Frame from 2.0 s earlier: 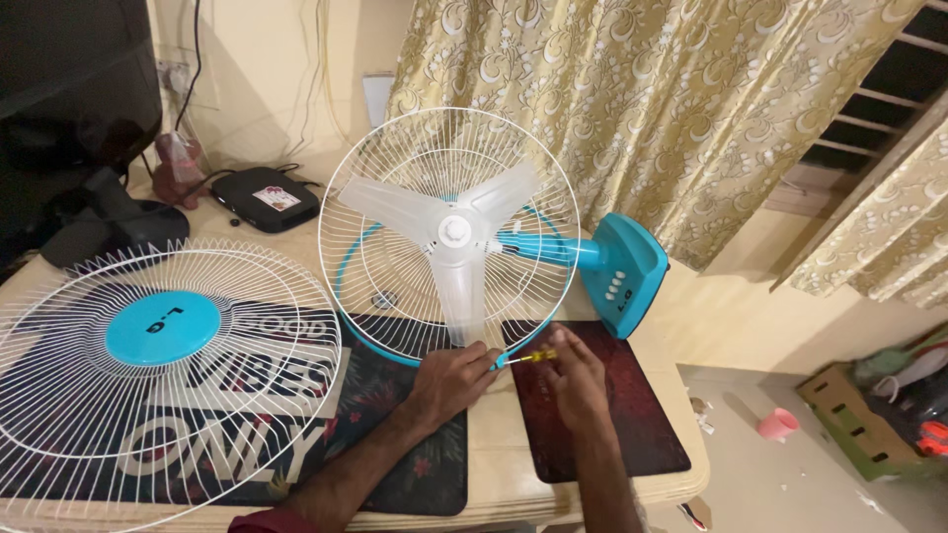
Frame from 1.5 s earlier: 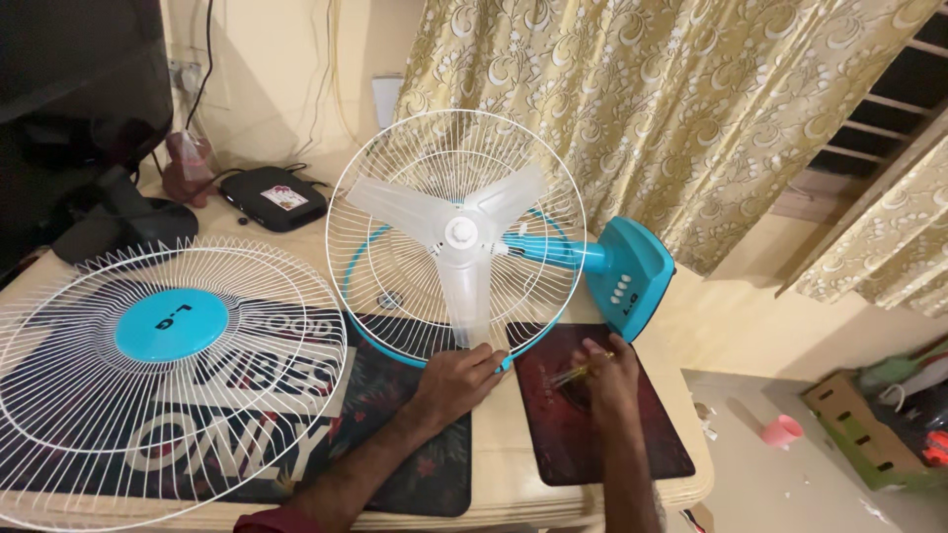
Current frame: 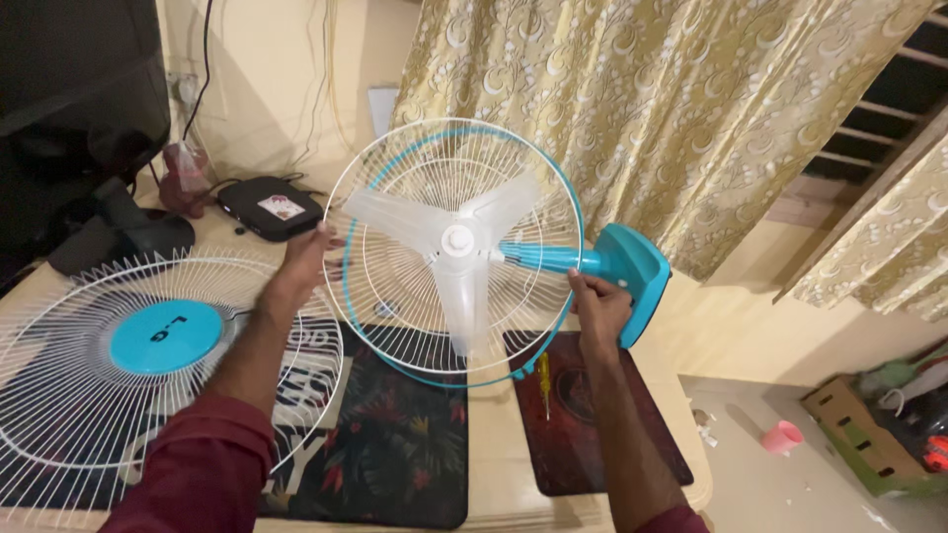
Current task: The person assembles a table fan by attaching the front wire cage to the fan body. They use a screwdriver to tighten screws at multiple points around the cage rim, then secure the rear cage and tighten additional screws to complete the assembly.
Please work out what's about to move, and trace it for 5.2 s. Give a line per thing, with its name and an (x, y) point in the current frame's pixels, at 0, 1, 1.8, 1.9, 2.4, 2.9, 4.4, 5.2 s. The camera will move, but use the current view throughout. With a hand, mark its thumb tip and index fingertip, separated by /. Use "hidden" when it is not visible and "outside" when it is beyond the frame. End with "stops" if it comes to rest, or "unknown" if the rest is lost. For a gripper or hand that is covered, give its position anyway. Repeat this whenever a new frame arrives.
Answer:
left hand: (323, 226)/(337, 237) (333, 223)/(334, 216) (333, 214)/(331, 207) (335, 217)/(331, 210) (338, 221)/(331, 209) (333, 245)/(322, 220) (353, 301)/(316, 239) (359, 307)/(344, 291)
right hand: (572, 272)/(575, 277) (568, 199)/(573, 191) (535, 166)/(538, 161) (534, 165)/(536, 156) (538, 167)/(539, 154) (567, 204)/(570, 195) (527, 348)/(534, 334) (531, 344)/(545, 338)

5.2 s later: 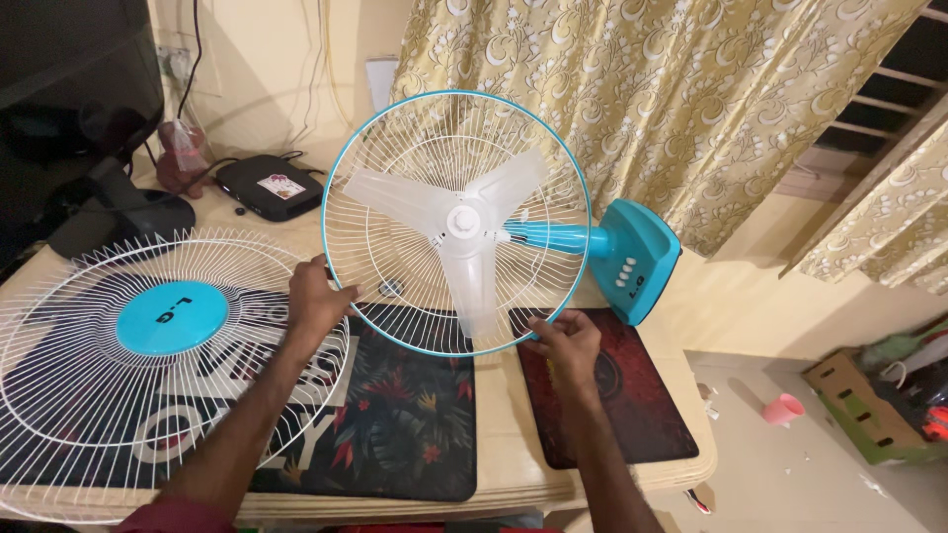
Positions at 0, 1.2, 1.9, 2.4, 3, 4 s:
yellow screwdriver: (550, 372) hidden (556, 349) (589, 340) (579, 321) (572, 313)
left hand: (360, 286)/(345, 270) (499, 361)/(502, 353) stops
right hand: (535, 320)/(549, 314) (543, 320)/(549, 321) (552, 357)/(554, 349) (580, 339)/(576, 337) (569, 325)/(566, 312) (596, 299)/(590, 283)

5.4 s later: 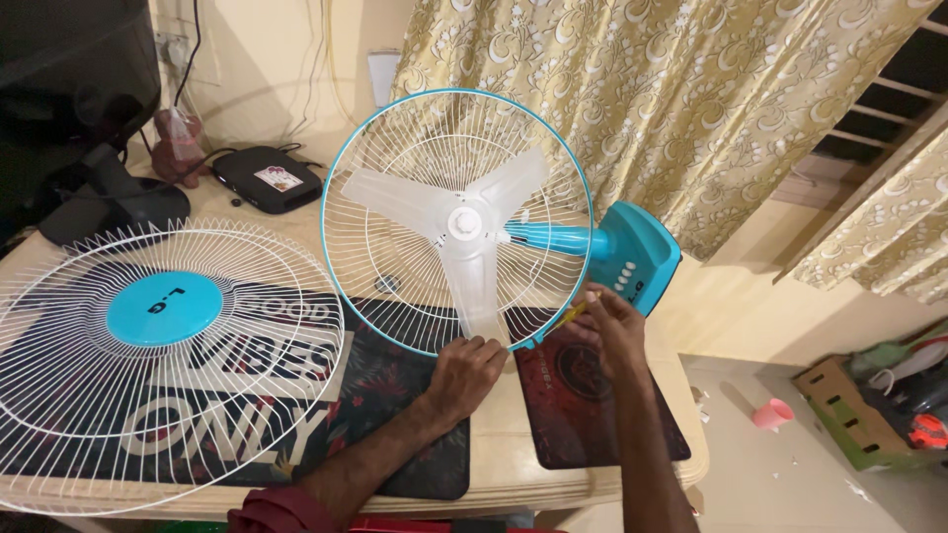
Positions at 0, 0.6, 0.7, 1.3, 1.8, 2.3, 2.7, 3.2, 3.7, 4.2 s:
yellow screwdriver: (570, 315) (571, 315) (570, 316) (569, 319) (570, 319) (569, 320) (569, 323) (557, 340) (572, 328) (567, 323)
right hand: (592, 295)/(587, 285) (589, 297)/(593, 294) (588, 296)/(592, 290) (587, 297)/(587, 290) (589, 294)/(588, 294) (588, 299)/(590, 302) (589, 308)/(592, 300) (571, 318)/(569, 308) (597, 316)/(597, 306) (586, 308)/(588, 296)

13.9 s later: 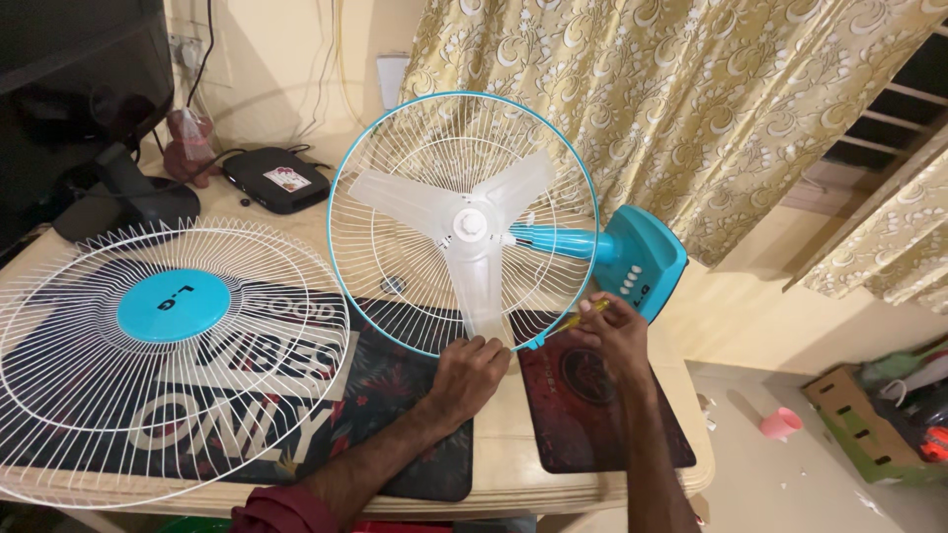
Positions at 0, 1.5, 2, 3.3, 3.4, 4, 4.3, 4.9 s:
yellow screwdriver: (576, 318) (577, 319) (577, 322) (583, 328) (584, 325) (593, 305) (590, 314) (590, 320)
left hand: (497, 361)/(496, 362) (499, 356)/(498, 358) (498, 359)/(498, 360) (503, 359)/(499, 363) (505, 358)/(498, 362) (504, 358)/(497, 361) (499, 359)/(494, 362) (349, 242)/(335, 241)
right hand: (587, 305)/(588, 299) (592, 310)/(594, 288) (593, 302)/(591, 288) (608, 304)/(603, 313) (612, 300)/(604, 308) (577, 276)/(584, 277) (572, 290)/(578, 288) (569, 301)/(574, 302)

